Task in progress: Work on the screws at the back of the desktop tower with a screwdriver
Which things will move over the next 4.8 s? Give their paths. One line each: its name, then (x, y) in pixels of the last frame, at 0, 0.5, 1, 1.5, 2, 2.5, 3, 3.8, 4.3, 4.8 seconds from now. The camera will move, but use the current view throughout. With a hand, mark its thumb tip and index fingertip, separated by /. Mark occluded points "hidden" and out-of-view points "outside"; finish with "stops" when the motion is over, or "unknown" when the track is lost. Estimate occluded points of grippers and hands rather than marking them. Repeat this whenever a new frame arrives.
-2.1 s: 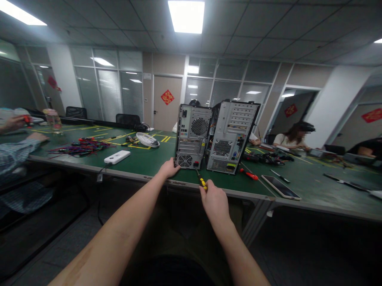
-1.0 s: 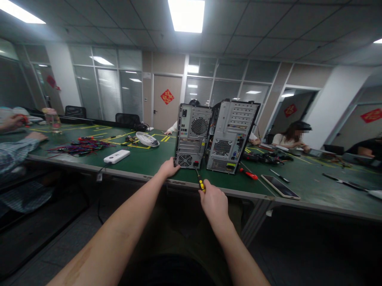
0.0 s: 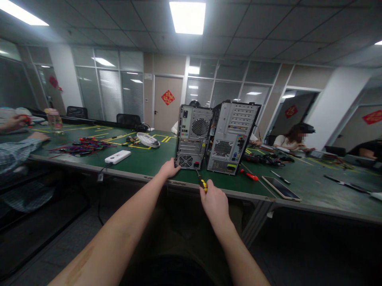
right hand: (202, 187)/(206, 188) (203, 190)/(205, 192) (202, 193)/(204, 191) (202, 193)/(203, 190) (204, 192)/(205, 191) (204, 194)/(201, 187) stops

